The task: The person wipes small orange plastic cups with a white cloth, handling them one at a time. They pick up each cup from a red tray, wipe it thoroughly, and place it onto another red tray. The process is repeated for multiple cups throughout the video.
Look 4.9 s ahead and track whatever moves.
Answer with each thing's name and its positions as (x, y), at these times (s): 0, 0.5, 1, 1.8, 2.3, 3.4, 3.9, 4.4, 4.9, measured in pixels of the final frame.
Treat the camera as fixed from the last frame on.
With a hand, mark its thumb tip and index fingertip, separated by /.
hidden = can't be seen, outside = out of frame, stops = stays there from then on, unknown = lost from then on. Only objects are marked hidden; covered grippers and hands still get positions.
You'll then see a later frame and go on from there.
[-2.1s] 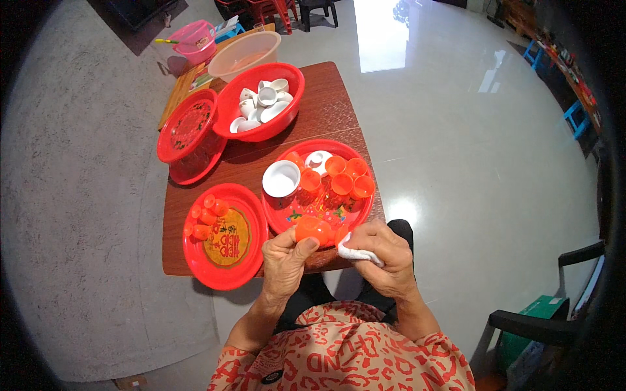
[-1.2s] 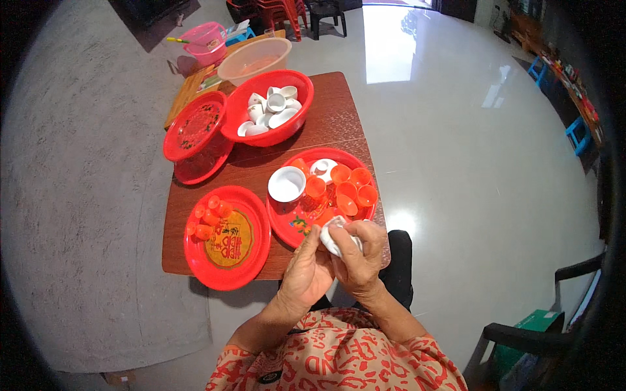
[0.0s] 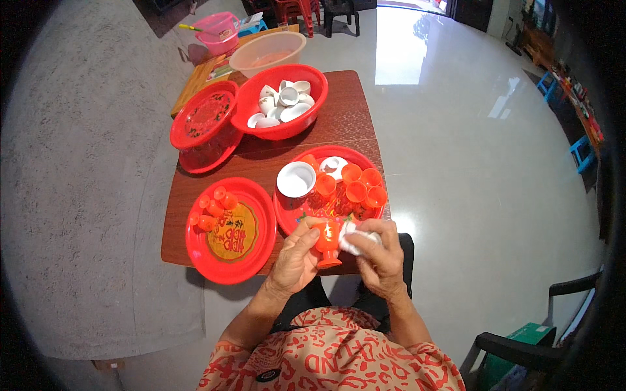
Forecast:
small orange plastic goblet: (328, 242) (307, 235) (316, 234) (297, 223) (225, 233) (208, 236) (201, 236) stops
white cloth: (357, 239) (355, 231) (343, 237) stops
left hand: (314, 231)/(326, 220) (291, 222)/(300, 216) (298, 227)/(304, 220) (274, 225)/(284, 217) (224, 246)/(210, 237) (207, 245)/(194, 236) (239, 244)/(229, 234) (320, 217)/(316, 206) (317, 212)/(311, 191)
right hand: (357, 254)/(350, 235) (359, 244)/(357, 225) (335, 255)/(342, 223) (294, 238)/(291, 212) (231, 244)/(231, 226) (227, 249)/(222, 236) (268, 269)/(266, 259) (345, 206)/(343, 196) (338, 208)/(335, 197)

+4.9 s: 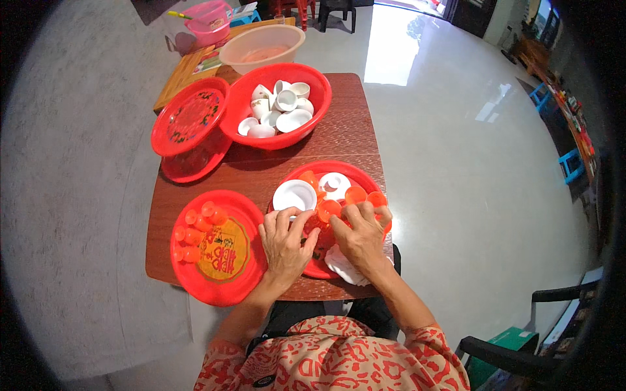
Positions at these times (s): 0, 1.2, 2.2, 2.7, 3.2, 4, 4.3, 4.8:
small orange plastic goblet: (328, 212) (298, 231) (305, 219) (313, 221) (306, 211) (304, 215) (325, 223) (333, 234)
white cloth: (344, 265) (345, 259) (350, 263) (351, 265) (351, 264) (371, 261) (350, 246) (360, 243)
left hand: (315, 233)/(311, 213) (291, 246)/(291, 216) (297, 232)/(303, 208) (302, 232)/(313, 213) (293, 224)/(304, 207) (307, 229)/(300, 204) (319, 233)/(326, 211) (331, 247)/(325, 213)
right hand: (338, 231)/(336, 220) (335, 272)/(341, 256) (334, 281)/(329, 270) (335, 285)/(331, 273) (331, 282)/(327, 272) (336, 264)/(338, 248) (337, 252)/(350, 236) (357, 238)/(361, 222)

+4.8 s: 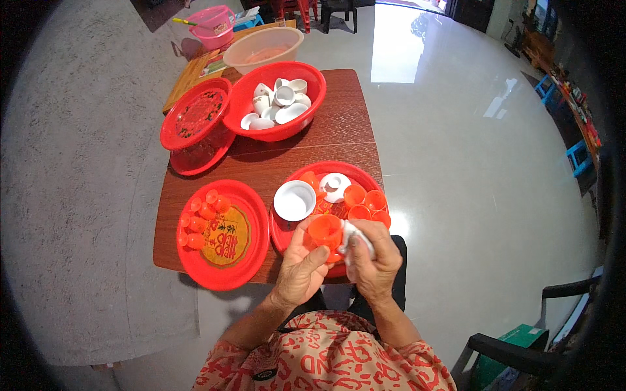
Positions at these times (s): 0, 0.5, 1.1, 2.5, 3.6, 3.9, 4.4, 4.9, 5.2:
small orange plastic goblet: (326, 235) (325, 244) (327, 247) (329, 258) (329, 261) stops
white cloth: (355, 244) (354, 246) (351, 240) (352, 268) (358, 260) (357, 265) (362, 260) (361, 265) (360, 277)
left hand: (324, 248)/(321, 212) (330, 260)/(332, 224) (330, 262)/(336, 229) (331, 272)/(339, 240) (333, 277)/(343, 248) (338, 280)/(345, 249) (333, 270)/(345, 245) (336, 272)/(347, 248) (335, 275)/(345, 246)
right hand: (353, 240)/(357, 223) (354, 254)/(350, 236) (348, 251)/(347, 240) (350, 278)/(345, 259) (351, 273)/(347, 262) (351, 277)/(348, 268) (354, 269)/(351, 255) (358, 273)/(353, 255) (357, 285)/(350, 268)

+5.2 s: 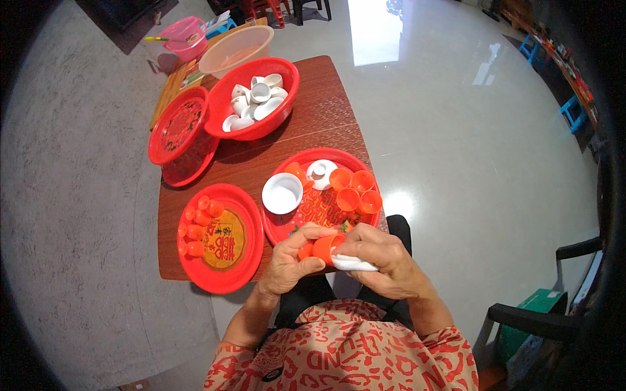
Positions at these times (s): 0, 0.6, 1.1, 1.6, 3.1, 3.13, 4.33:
small orange plastic goblet: (324, 250) (323, 253) (327, 252) (327, 216) (323, 221) (324, 222) (333, 238)
white cloth: (352, 262) (351, 258) (356, 258) (332, 246) (346, 240) (346, 241) (370, 232)
left hand: (326, 263)/(334, 232) (319, 257)/(333, 235) (334, 268)/(337, 234) (308, 222)/(323, 202) (314, 234)/(318, 219) (314, 234)/(318, 219) (317, 248)/(320, 235)
right hand: (350, 270)/(339, 254) (356, 267)/(342, 251) (357, 268)/(344, 253) (332, 244)/(337, 231) (353, 246)/(345, 229) (350, 250)/(341, 235) (373, 247)/(374, 222)

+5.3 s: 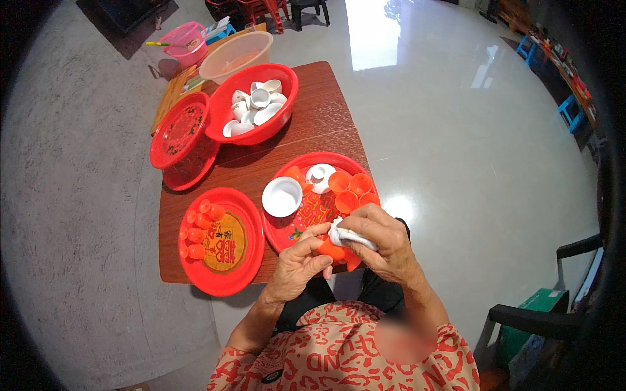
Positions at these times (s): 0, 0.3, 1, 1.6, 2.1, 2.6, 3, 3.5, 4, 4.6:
white cloth: (350, 235) (341, 242) (356, 233) (352, 242) (352, 248) (333, 246) (331, 246) (368, 219) (361, 246) (362, 250)
left hand: (328, 259)/(334, 248) (328, 257)/(334, 246) (328, 256)/(334, 244) (334, 260)/(335, 253) (336, 260)/(332, 255) (342, 259)/(337, 245) (331, 251)/(324, 241) (328, 271)/(328, 254) (335, 271)/(333, 252) (325, 270)/(322, 253)
right hand: (350, 246)/(343, 226) (346, 251)/(342, 232) (354, 244)/(350, 222) (347, 254)/(344, 234) (351, 253)/(347, 236) (339, 255)/(332, 241) (338, 259)/(328, 247) (366, 225)/(365, 210) (357, 256)/(349, 238) (360, 261)/(349, 243)

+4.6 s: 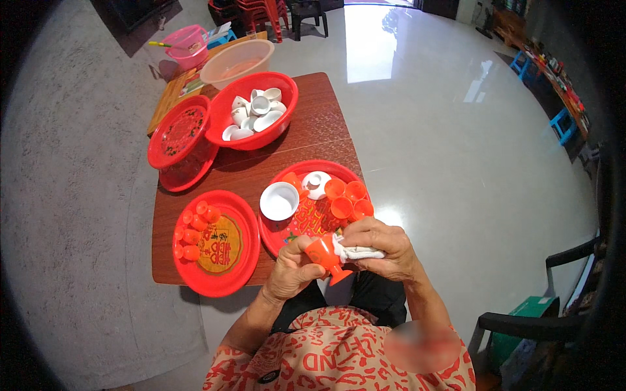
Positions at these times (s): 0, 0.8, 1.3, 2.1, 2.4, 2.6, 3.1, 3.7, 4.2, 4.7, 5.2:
small orange plastic goblet: (327, 258) (329, 251) (326, 238) (310, 220) (308, 220) (316, 223) (320, 218) (320, 225) (317, 224) (315, 223) (332, 247)
white cloth: (356, 251) (352, 241) (357, 254) (327, 234) (330, 229) (335, 243) (349, 241) (351, 241) (355, 247) (364, 247) (353, 243)
left hand: (320, 270)/(317, 254) (317, 254)/(321, 238) (307, 240)/(319, 220) (305, 223)/(315, 216) (309, 231)/(318, 223) (313, 232)/(319, 229) (298, 226)/(307, 217) (318, 234)/(316, 223) (315, 235)/(314, 223) (317, 238)/(312, 225) (333, 263)/(327, 248)
right hand: (354, 262)/(343, 244) (356, 256)/(342, 242) (342, 263)/(341, 245) (323, 239)/(323, 221) (322, 238)/(327, 219) (328, 244)/(333, 228) (345, 250)/(348, 234) (346, 249)/(344, 230) (351, 255)/(345, 238) (356, 256)/(354, 238) (362, 251)/(354, 239)

